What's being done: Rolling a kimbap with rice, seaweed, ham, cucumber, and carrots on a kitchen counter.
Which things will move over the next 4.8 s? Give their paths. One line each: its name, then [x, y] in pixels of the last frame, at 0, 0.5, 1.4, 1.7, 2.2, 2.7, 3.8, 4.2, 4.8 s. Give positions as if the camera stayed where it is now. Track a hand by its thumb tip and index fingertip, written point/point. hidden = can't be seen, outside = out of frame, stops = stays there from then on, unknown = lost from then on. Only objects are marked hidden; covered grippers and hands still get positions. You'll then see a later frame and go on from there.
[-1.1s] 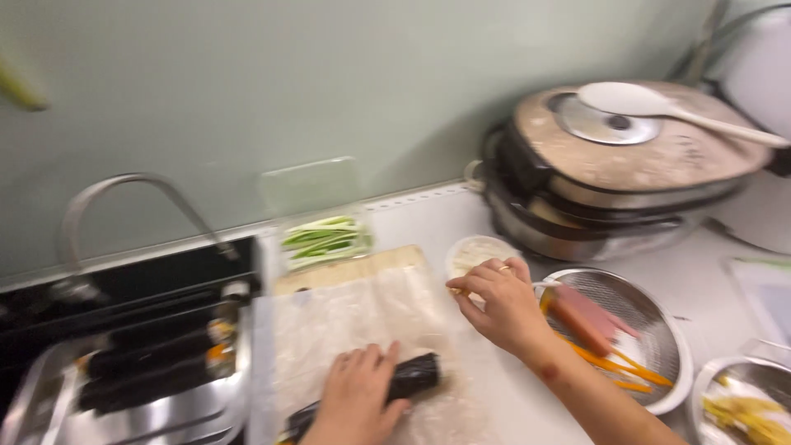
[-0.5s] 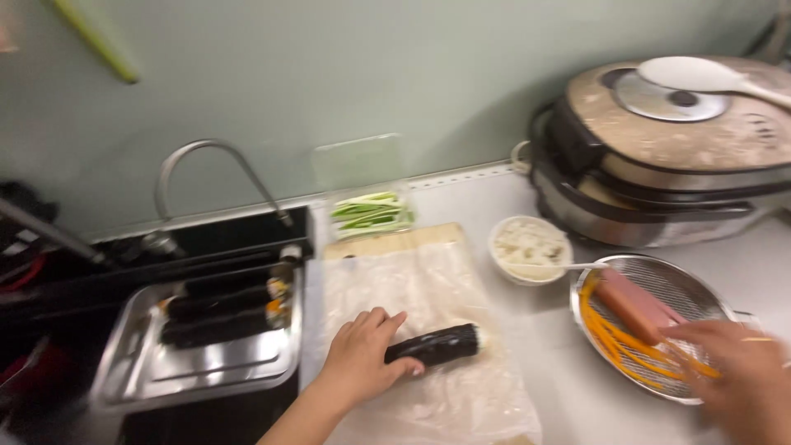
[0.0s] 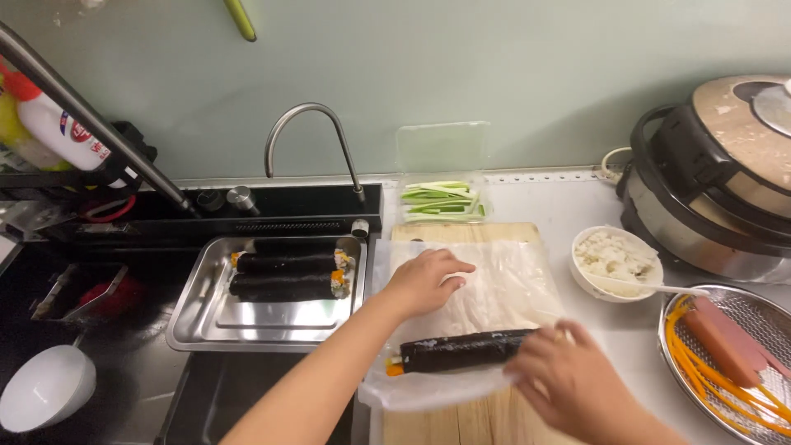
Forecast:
seaweed kimbap roll: [467, 351] [467, 345] [477, 352] [464, 343] [469, 335] [471, 329] [468, 308] [469, 306] [487, 360]
translucent plastic rolling sheet: [467, 315] [468, 290] [473, 296] [469, 286] [466, 288] [471, 279] [467, 259] [470, 264] [476, 309]
left hand: [462, 279]/[470, 269] [466, 297]/[490, 271] [472, 293]/[493, 272] [469, 303]/[476, 272] [477, 337]/[459, 318] [483, 342]/[464, 307] [468, 336]/[457, 295] [473, 317]/[458, 290] [430, 367]/[409, 344]
right hand: [518, 386]/[506, 371] [465, 344]/[450, 326] [432, 388]/[447, 336] [468, 357]/[466, 325] [483, 351]/[471, 310] [486, 360]/[483, 301] [477, 334]/[481, 293] [489, 332]/[484, 289] [539, 323]/[538, 314]

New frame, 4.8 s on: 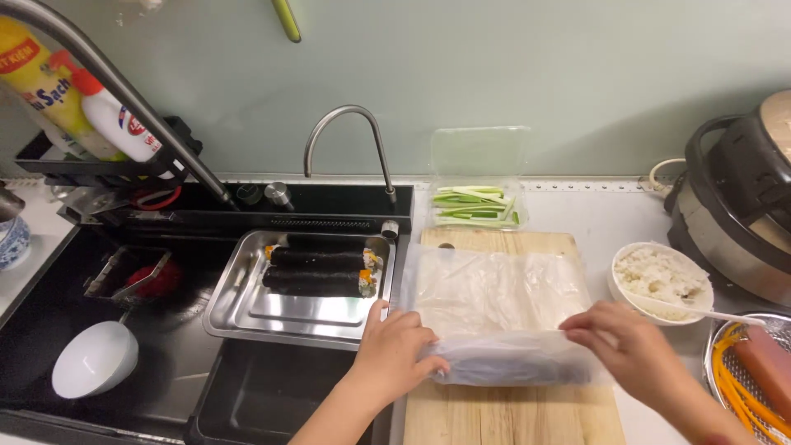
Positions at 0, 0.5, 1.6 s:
seaweed kimbap roll: [509, 368] [498, 313] [482, 239]
translucent plastic rolling sheet: [501, 315] [506, 337] [506, 337]
left hand: [450, 369]/[430, 345] [482, 337]/[483, 308] [495, 249]/[485, 214]
right hand: [567, 335]/[566, 324] [585, 393]/[580, 375] [549, 369]/[545, 358]

